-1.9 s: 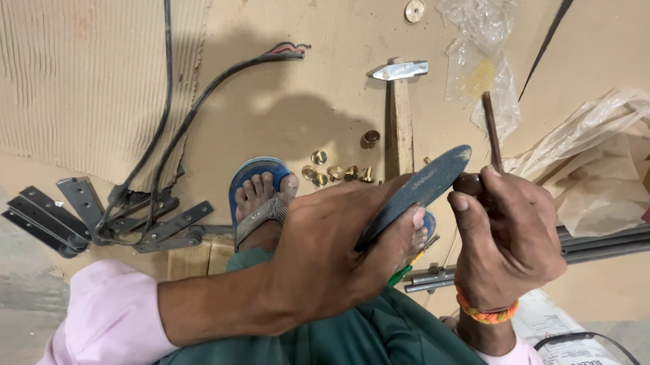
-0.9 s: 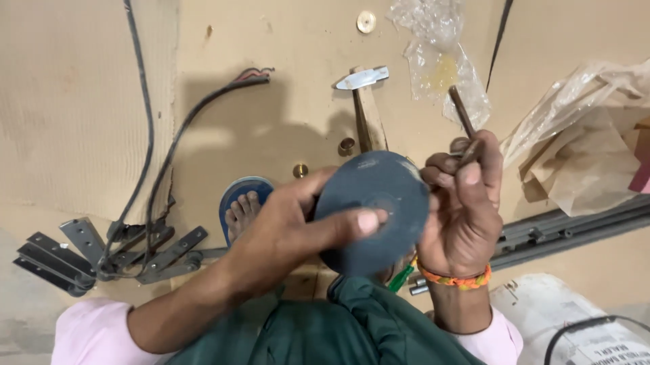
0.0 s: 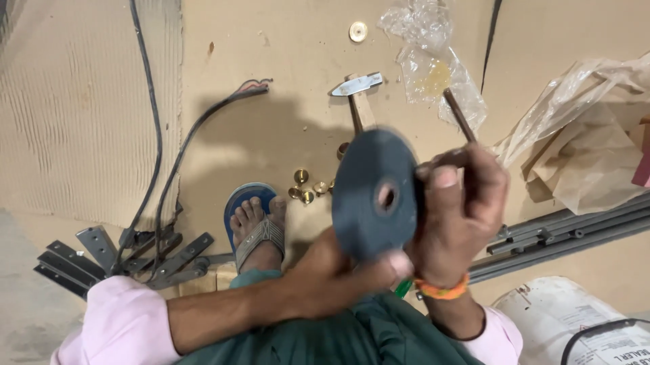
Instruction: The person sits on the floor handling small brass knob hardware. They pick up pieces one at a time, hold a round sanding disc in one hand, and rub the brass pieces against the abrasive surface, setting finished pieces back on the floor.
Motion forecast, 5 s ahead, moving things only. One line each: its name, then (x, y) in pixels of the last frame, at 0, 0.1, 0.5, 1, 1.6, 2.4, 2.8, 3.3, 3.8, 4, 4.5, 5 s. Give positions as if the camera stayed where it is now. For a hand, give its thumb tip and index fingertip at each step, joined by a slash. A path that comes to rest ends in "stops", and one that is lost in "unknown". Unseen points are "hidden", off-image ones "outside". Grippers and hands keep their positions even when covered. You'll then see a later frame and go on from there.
dark round sanding disc: (376, 196) (378, 174) (297, 132) (369, 180) (365, 189) (365, 198) (362, 194) (365, 182) (375, 189) (377, 192) (383, 205) (379, 201)
brown-capped brass knob: (454, 164) (490, 155) (452, 179) (440, 189) (428, 185) (426, 187) (410, 208) (435, 204) (429, 197) (434, 198) (431, 199) (406, 210)
left hand: (396, 268)/(402, 249) (364, 223)/(390, 214) (322, 183)/(321, 166) (369, 226)/(375, 206) (365, 229)/(360, 227) (360, 245)/(351, 238) (361, 232)/(354, 232) (362, 230)/(371, 203) (365, 233)/(363, 222) (364, 235)/(361, 224) (354, 242)/(367, 196) (359, 238)/(364, 197)
right hand: (444, 174)/(465, 154) (492, 171)/(512, 150) (453, 196)/(463, 164) (442, 206)/(455, 183) (427, 198)/(443, 180) (426, 202)/(442, 176) (410, 225)/(420, 201) (446, 220)/(453, 187) (417, 210)/(445, 179) (420, 209)/(448, 189) (418, 206)/(442, 189) (400, 214)/(418, 195)

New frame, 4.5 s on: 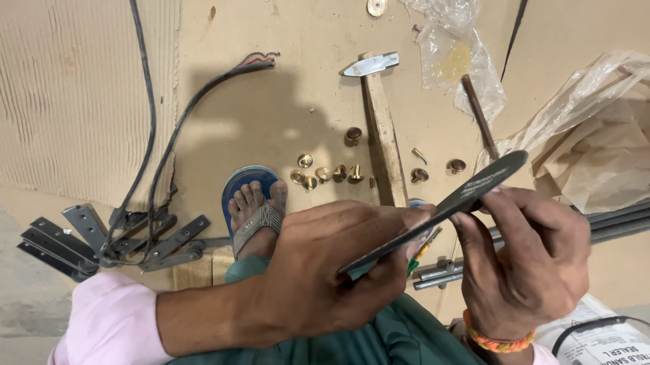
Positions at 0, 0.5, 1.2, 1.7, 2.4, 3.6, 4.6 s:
dark round sanding disc: (435, 215) (435, 210) (428, 203) (425, 193) (404, 191) (340, 130) (320, 105)
brown-capped brass knob: (473, 205) (446, 216) (461, 200) (468, 205) (474, 221) (473, 246) (427, 239)
left hand: (396, 252)/(419, 204) (402, 249)/(414, 205) (399, 254)/(405, 220) (401, 246)/(391, 241) (396, 248)/(389, 244) (352, 172)/(352, 164) (398, 261)/(424, 222)
right hand: (456, 210)/(490, 196) (437, 218)/(465, 201) (452, 202)/(483, 187) (459, 208)/(488, 188) (465, 232)/(494, 209) (467, 270)/(484, 231) (420, 245)/(515, 234)

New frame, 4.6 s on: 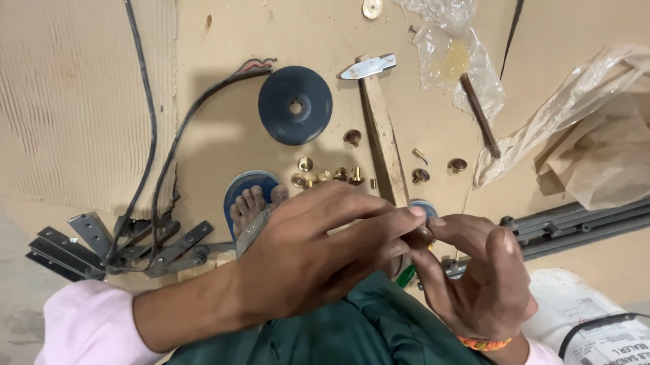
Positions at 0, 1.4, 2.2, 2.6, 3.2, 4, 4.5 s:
dark round sanding disc: (295, 105) (295, 105) (301, 98) (338, 74) (408, 136) (398, 156) (393, 156)
brown-capped brass knob: (417, 237) (366, 213) (309, 185) (323, 179) (358, 200) (365, 211) (360, 212)
left hand: (388, 260)/(412, 220) (358, 235)/(370, 192) (302, 206)/(307, 168) (325, 199)/(322, 155) (364, 228)/(348, 183) (369, 233)/(357, 204) (365, 237)/(348, 202)
right hand: (415, 244)/(505, 231) (433, 219)/(457, 176) (304, 150)/(310, 90) (348, 112)/(352, 80) (436, 202)/(422, 146) (435, 200)/(411, 184) (425, 196)/(400, 184)

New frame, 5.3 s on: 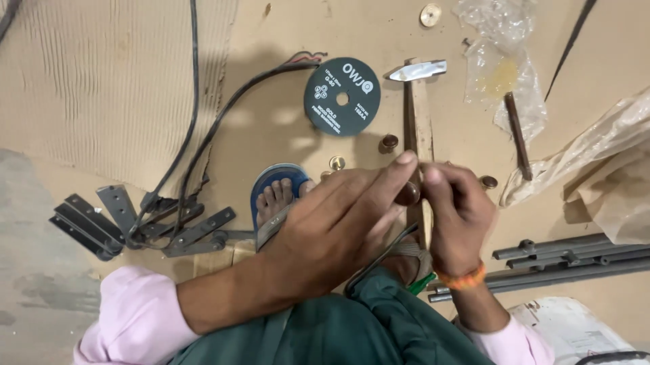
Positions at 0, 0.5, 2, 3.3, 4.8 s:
dark round sanding disc: (342, 96) (342, 96) (342, 96) (357, 88) (409, 188)
brown-capped brass knob: (407, 193) (422, 203) (438, 231) (474, 224) (462, 192)
left hand: (393, 214)/(399, 157) (407, 224)/(420, 167) (416, 254)/(435, 211) (360, 118)/(362, 82) (398, 200)/(399, 151)
right hand: (431, 176)/(428, 168) (416, 209)/(428, 186) (425, 248)/(454, 215) (482, 245)/(471, 210) (458, 204)/(468, 182)

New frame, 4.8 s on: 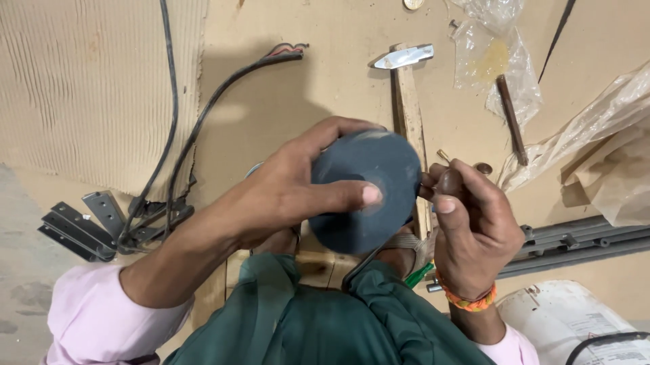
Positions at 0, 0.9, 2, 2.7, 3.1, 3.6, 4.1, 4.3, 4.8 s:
dark round sanding disc: (365, 192) (357, 185) (388, 200) (378, 206) (393, 209) (385, 208) (387, 211) (394, 213) (386, 197)
brown-capped brass knob: (448, 184) (441, 208) (463, 206) (430, 218) (457, 212) (459, 214) (463, 213) (462, 211) (468, 227)
left hand: (371, 199)/(377, 144) (346, 180)/(357, 151) (390, 247)/(389, 243) (377, 257)/(389, 237) (394, 252)/(398, 242) (389, 255)/(402, 237) (396, 256)/(407, 222) (398, 259)/(390, 255) (395, 244)/(396, 244)
right hand: (444, 196)/(455, 172) (433, 216)/(457, 193) (453, 217)/(481, 195) (429, 231)/(450, 202) (453, 228)/(468, 194) (459, 225)/(493, 205) (463, 226)/(490, 206) (463, 221)/(487, 199) (469, 243)/(491, 212)

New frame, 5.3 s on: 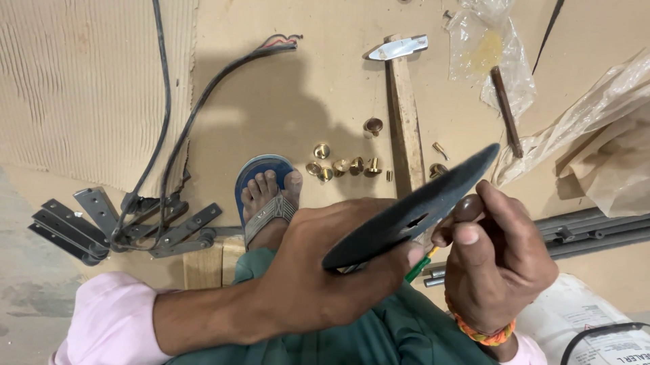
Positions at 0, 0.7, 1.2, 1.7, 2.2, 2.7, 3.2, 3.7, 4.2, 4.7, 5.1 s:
dark round sanding disc: (410, 210) (406, 209) (395, 199) (405, 201) (413, 207) (417, 215) (399, 204) (411, 206) (407, 204) (405, 200) (413, 206)
brown-capped brass knob: (467, 209) (469, 209) (437, 230) (480, 219) (479, 209) (479, 209) (448, 217) (481, 208) (471, 201) (448, 219) (480, 208)
left hand: (411, 254)/(415, 220) (406, 252)/(403, 245) (398, 242)/(402, 239) (408, 257)/(413, 233) (405, 259)/(417, 238) (408, 264)/(425, 227) (394, 250)/(397, 246) (410, 260)/(402, 258) (407, 250)/(404, 251) (407, 242)/(408, 240) (410, 254)/(409, 245)
right hand: (467, 231)/(486, 198) (465, 219)/(487, 197) (437, 238)/(453, 212) (490, 241)/(498, 207) (490, 229)/(504, 210) (480, 227)/(497, 206) (451, 233)/(463, 216) (483, 223)/(503, 211) (473, 216)/(494, 207) (452, 236)/(472, 223) (490, 228)/(506, 209)

